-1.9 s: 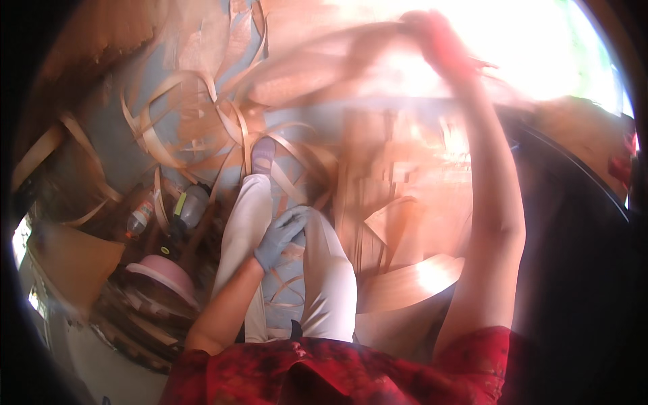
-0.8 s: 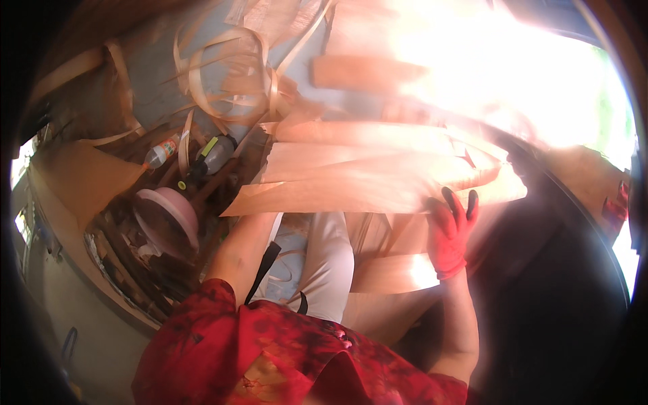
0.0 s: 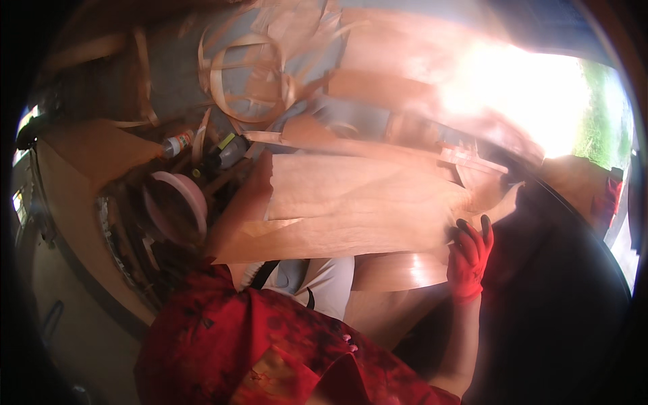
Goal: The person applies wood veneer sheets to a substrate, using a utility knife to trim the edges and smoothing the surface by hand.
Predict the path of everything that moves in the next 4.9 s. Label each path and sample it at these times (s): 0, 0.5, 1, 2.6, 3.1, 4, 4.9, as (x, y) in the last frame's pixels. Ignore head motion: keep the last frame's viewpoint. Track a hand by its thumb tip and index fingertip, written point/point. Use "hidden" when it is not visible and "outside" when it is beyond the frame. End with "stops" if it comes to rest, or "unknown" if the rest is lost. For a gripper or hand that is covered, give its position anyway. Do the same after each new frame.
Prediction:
thin wood veneer sheet: (364, 200) (377, 217) (398, 200) (285, 219) (229, 217) (128, 279) (148, 258)
left hand: (296, 127)/(308, 120) (304, 169)/(316, 156) (337, 198)/(352, 196) (136, 267)/(132, 248) (136, 357)/(134, 344) (150, 376)/(143, 368) (182, 351)/(182, 346)
right hand: (453, 246)/(454, 243) (456, 271)/(459, 252) (389, 239)/(374, 226) (363, 236)/(343, 225) (305, 264)/(297, 250) (93, 339)/(89, 333) (185, 267)/(189, 256)

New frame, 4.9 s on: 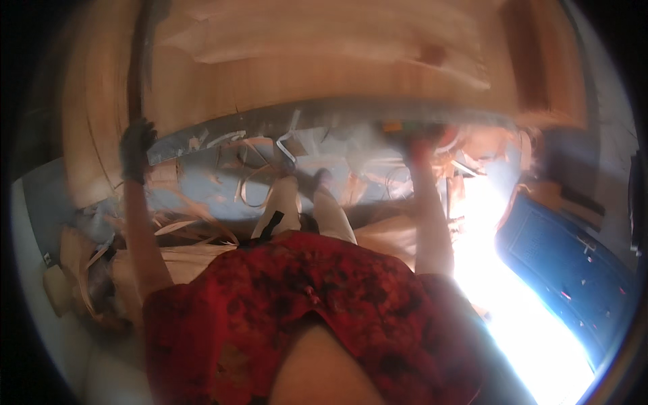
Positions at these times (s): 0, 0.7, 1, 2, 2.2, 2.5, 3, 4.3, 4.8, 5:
thin wood veneer sheet: (329, 46) (320, 32) (342, 27) outside outside (128, 68) (95, 77) (234, 5) stops
yellow and green utility knife: (401, 127) hidden hidden (429, 81) (398, 74) (150, 113) (68, 55) (149, 84) (134, 90) (142, 59)
left hand: (127, 131)/(134, 125) (239, 51)/(239, 59) (246, 23)/(250, 25) outside unknown
right hand: (392, 134)/(393, 134) (388, 118)/(403, 129) (376, 116)/(392, 115) (441, 65)/(447, 44) (409, 48)/(406, 16) (148, 81)/(167, 30) unknown

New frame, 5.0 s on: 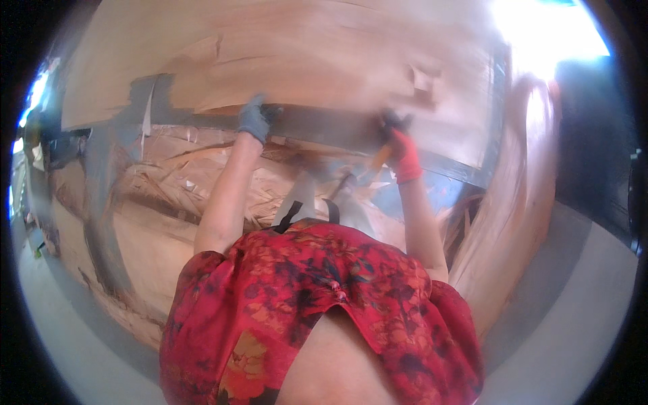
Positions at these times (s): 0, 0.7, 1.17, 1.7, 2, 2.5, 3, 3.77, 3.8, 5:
thin wood veneer sheet: (319, 71) (302, 74) (279, 63) (302, 81) (320, 85) (335, 89) (314, 87) (310, 88) (309, 88) (256, 72)
yellow and green utility knife: (390, 145) (395, 141) (404, 140) (412, 145) (400, 167) (413, 166) (419, 175) (394, 149) (395, 150) (297, 133)
left hand: (262, 92)/(266, 91) (274, 91)/(262, 71) (275, 106)/(267, 82) (273, 110)/(276, 88) (272, 117)/(283, 98) (282, 117)/(294, 95) (269, 113)/(279, 96) (268, 114)/(277, 97) (268, 115)/(276, 98) (260, 108)/(257, 89)
right hand: (391, 127)/(388, 112) (391, 123)/(390, 110) (403, 120)/(404, 106) (411, 127)/(409, 113) (397, 149)/(398, 136) (410, 151)/(410, 140) (415, 159)/(415, 146) (390, 145)/(385, 126) (392, 143)/(388, 123) (291, 121)/(289, 111)

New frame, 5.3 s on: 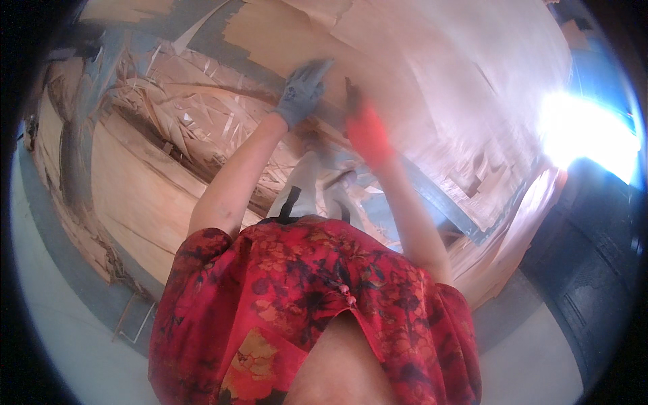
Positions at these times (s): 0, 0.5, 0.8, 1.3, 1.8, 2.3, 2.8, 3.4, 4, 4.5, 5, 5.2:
thin wood veneer sheet: (390, 76) (390, 76) (390, 76) (390, 76) (390, 76) (390, 76) (390, 76) (390, 76) (390, 76) (469, 122) (467, 94) (467, 86)
yellow and green utility knife: (352, 109) (343, 118) (383, 147) (356, 56) (372, 63) (388, 63) (445, 115) (433, 145) (443, 233) (446, 186) (407, 131) (406, 133)
left hand: (322, 84)/(329, 61) (321, 85)/(328, 63) (334, 78)/(331, 58) (332, 75)/(329, 41) (330, 81)/(328, 47) (380, 78)/(369, 45) (390, 84)/(387, 52) (414, 114)/(417, 89) (414, 113)/(419, 89) (415, 107)/(420, 85) (403, 85)/(409, 74) (396, 99)/(405, 85)
right hand: (346, 114)/(356, 89) (344, 122)/(346, 93) (381, 145)/(379, 117) (367, 64)/(338, 57) (387, 67)/(361, 58) (398, 69)/(372, 58) (449, 127)/(435, 105) (432, 152)/(430, 131) (432, 236)/(441, 216) (427, 198)/(444, 176) (399, 144)/(403, 135) (398, 149)/(402, 139)

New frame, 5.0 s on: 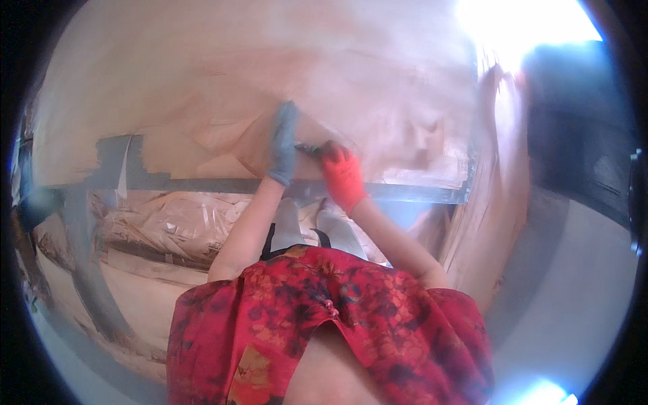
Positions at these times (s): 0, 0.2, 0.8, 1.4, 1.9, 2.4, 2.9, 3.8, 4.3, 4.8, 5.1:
thin wood veneer sheet: (324, 101) (317, 97) (298, 73) (280, 59) (276, 33) (193, 34) stops
yellow and green utility knife: (321, 153) (321, 155) (301, 156) stops
strip of white tape: hidden hidden hidden hidden hidden hidden hidden (489, 128) (458, 78) (497, 101) (507, 107)
left hand: (288, 120)/(290, 104) (289, 137)/(289, 119) (235, 143)/(218, 119) (192, 124)/(186, 106) (128, 166)/(118, 154) (166, 236)/(159, 226) (217, 271)/(210, 259) (415, 196)/(408, 198) (456, 174)/(447, 168) (469, 111)/(469, 103) (478, 96)/(479, 90)
right hand: (324, 167)/(323, 156) (325, 172)/(324, 160) (340, 67)/(331, 39) (317, 38)/(301, 13) outside (232, 182)/(211, 166) (245, 242)/(223, 232) (463, 211)/(464, 202) (444, 90)/(436, 80) (490, 122)/(481, 121) (493, 130)/(482, 132)

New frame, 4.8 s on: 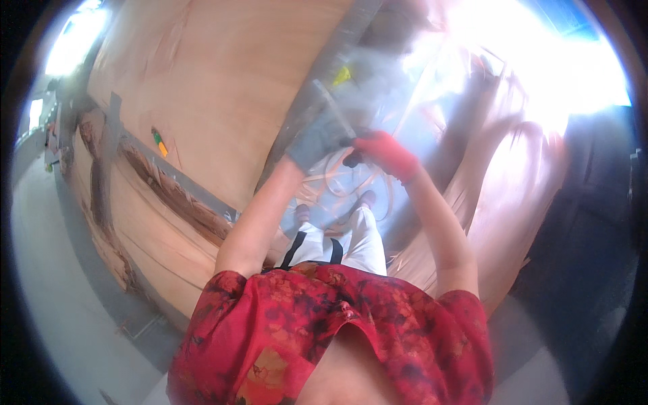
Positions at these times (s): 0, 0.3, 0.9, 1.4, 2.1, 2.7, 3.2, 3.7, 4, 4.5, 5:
strip of white tape: (334, 109) (332, 116) (148, 216) (111, 173) (135, 130) (131, 132) (117, 147) (131, 149) (118, 166) (138, 134) (144, 133)
left hand: (342, 131)/(351, 121) (331, 106)/(342, 98) (157, 217)/(164, 207) (133, 175)/(139, 167) (156, 127)/(159, 126) (151, 129)/(154, 127) (137, 140)/(141, 141) (149, 145)/(152, 148) (131, 155)/(135, 157) (156, 121)/(160, 123) (167, 114)/(171, 116)
right hand: (355, 150)/(346, 146) (356, 163)/(346, 164) (225, 155)/(223, 150) (134, 158)/(133, 155) (155, 111)/(154, 103) (157, 119)/(151, 119) (146, 114)/(140, 109) (157, 140)/(154, 137) (148, 140)/(142, 131) (178, 119)/(169, 95) (175, 115)/(167, 106)

